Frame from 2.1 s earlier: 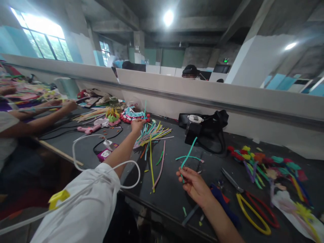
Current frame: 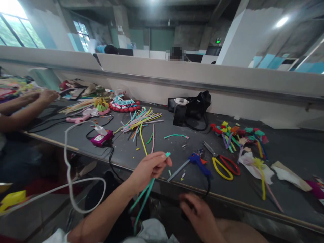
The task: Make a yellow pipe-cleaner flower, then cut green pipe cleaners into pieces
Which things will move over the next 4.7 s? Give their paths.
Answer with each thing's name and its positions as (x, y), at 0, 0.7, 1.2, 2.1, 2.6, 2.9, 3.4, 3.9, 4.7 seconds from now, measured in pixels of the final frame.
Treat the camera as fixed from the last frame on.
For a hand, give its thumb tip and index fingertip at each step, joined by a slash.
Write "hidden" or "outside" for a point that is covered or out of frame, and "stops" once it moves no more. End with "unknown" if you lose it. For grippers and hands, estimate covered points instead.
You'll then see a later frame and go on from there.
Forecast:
green pipe cleaners: (150, 185) (180, 179) (180, 183) (176, 188) (177, 198) (179, 187) (179, 198) (167, 177) (183, 178)
blue hot glue gun: (197, 161) (197, 161) (197, 161) (197, 159) (166, 150) (164, 149) stops
yellow and red scissors: (220, 161) (220, 161) (220, 161) (220, 161) (220, 161) (215, 155) (219, 167) (220, 176) (210, 182)
left hand: (166, 156)/(170, 165) (182, 180)/(184, 191) (179, 180)/(181, 192) (177, 189)/(174, 199) (178, 196)/(175, 208) (180, 186)/(178, 196) (205, 170)/(203, 175) (194, 146)/(193, 150) (200, 154)/(200, 160)
right hand: (181, 202)/(177, 201) (185, 183)/(178, 174) (184, 183)/(179, 181) (201, 166)/(202, 163) (167, 156)/(170, 152) (206, 156)/(206, 151) (224, 176)/(221, 169) (220, 174)/(217, 164) (206, 184)/(205, 171)

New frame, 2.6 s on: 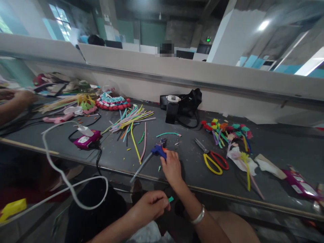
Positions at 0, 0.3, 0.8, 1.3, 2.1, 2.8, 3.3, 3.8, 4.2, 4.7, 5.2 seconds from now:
green pipe cleaners: (170, 200) (172, 189) (172, 199) (160, 178) (175, 179) (170, 181) (173, 178) (174, 175) (175, 173) (174, 176) (175, 188)
yellow and red scissors: (211, 157) (206, 152) (212, 163) (217, 169) (208, 173) (208, 167) (205, 170) (202, 166) (201, 163) (200, 161) (210, 169)
left hand: (171, 198)/(168, 210) (173, 188)/(171, 197) (197, 169)/(195, 174) (187, 145)/(185, 148) (192, 153)/(192, 160) (192, 155)/(192, 162) (190, 152)/(190, 159) (191, 151)/(189, 158) (190, 153)/(190, 157) (189, 152)/(188, 156) (200, 170)/(200, 180)
right hand: (160, 156)/(162, 152) (198, 154)/(198, 149) (214, 173)/(212, 166) (211, 172)/(208, 162) (198, 183)/(198, 169) (200, 172)/(199, 164) (197, 180)/(196, 167) (194, 173)/(194, 166) (192, 167)/(193, 165) (191, 163)/(193, 164) (198, 170)/(197, 161)

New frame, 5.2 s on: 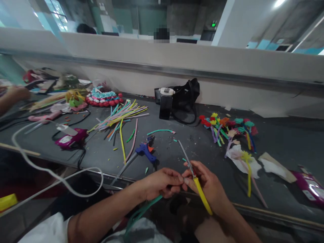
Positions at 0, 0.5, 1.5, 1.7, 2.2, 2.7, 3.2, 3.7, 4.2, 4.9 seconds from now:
green pipe cleaners: (155, 200) (152, 205) (159, 186) (160, 184) (161, 180) (158, 184) (154, 205) (148, 202) (151, 194) (156, 188)
yellow and red scissors: (196, 180) (197, 177) (194, 181) (193, 177) (190, 163) (193, 160) (197, 181) (197, 181) (197, 192) (192, 184)
left hand: (187, 179)/(187, 190) (183, 181)/(180, 188) (181, 158)/(181, 164) (181, 156)/(182, 162) (177, 154)/(178, 157) (178, 156)/(179, 159) (186, 180)/(186, 190) (179, 174)/(177, 182) (176, 163)/(176, 171) (180, 162)/(179, 167)
right hand: (185, 178)/(186, 165) (188, 175)/(189, 165) (184, 184)/(185, 173) (184, 179)/(185, 172) (180, 161)/(186, 168) (184, 160)/(187, 162) (184, 178)/(185, 168) (186, 177)/(187, 169) (186, 193)/(187, 180) (183, 185)/(185, 178)

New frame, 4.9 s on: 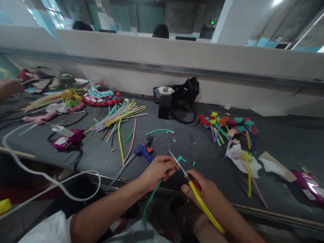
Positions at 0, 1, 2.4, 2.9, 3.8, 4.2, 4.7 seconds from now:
green pipe cleaners: (155, 190) (158, 182) (151, 205) (151, 207) (151, 204) (157, 193) (160, 185)
yellow and red scissors: (192, 186) (191, 169) (211, 164) (193, 176) (191, 197) (192, 186) (191, 170)
left hand: (180, 163)/(179, 169) (178, 155)/(177, 159) (176, 179)/(178, 183) (180, 181)/(179, 186) (178, 172)/(177, 178) (180, 166)/(180, 169) (179, 159)/(179, 161)
right hand: (183, 186)/(185, 179) (181, 169)/(186, 172) (205, 162)/(206, 153) (181, 173)/(184, 163) (180, 197)/(183, 186) (182, 183)/(185, 180) (181, 170)/(185, 172)

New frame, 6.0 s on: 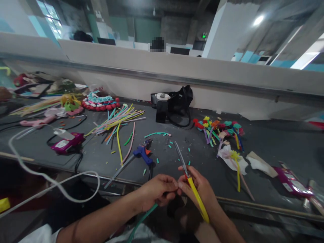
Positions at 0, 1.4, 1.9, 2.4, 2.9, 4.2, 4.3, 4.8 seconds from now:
green pipe cleaners: (151, 210) (151, 198) (156, 195) (160, 186) (159, 184) (148, 200) (149, 199) (153, 200)
yellow and red scissors: (191, 182) (191, 195) (189, 189) (186, 170) (185, 165) (194, 190) (192, 195) (190, 195)
left hand: (182, 183)/(181, 194) (175, 167)/(175, 174) (176, 167)/(177, 172) (174, 159)/(175, 162) (173, 157)/(173, 160) (170, 171)/(171, 177) (170, 169)/(171, 175) (174, 172)/(176, 176)
right hand: (178, 183)/(179, 171) (181, 197)/(182, 188) (180, 189)/(181, 182) (176, 170)/(180, 173) (174, 165)/(181, 170) (184, 187)/(183, 180) (182, 195)/(182, 186) (180, 196)/(180, 187)

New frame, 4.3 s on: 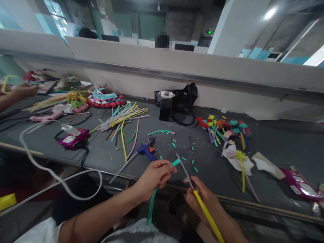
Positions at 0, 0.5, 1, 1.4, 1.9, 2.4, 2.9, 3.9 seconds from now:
green pipe cleaners: (153, 195) (158, 196) (159, 193) (161, 190) (162, 184) (162, 182) (152, 201) (153, 193)
yellow and red scissors: (196, 193) (194, 193) (192, 188) (191, 180) (189, 165) (188, 163) (196, 169) (194, 192)
left hand: (174, 167)/(175, 173) (179, 169)/(180, 174) (178, 167)/(179, 172) (177, 164)/(178, 167) (175, 158)/(176, 162) (175, 156)/(175, 159) (182, 173)/(179, 181) (171, 164)/(172, 169)
right hand: (185, 193)/(185, 184) (183, 194)/(183, 185) (183, 190)/(183, 182) (181, 179)/(183, 180) (177, 162)/(184, 172) (176, 160)/(182, 168) (183, 172)/(185, 164) (182, 195)/(183, 185)

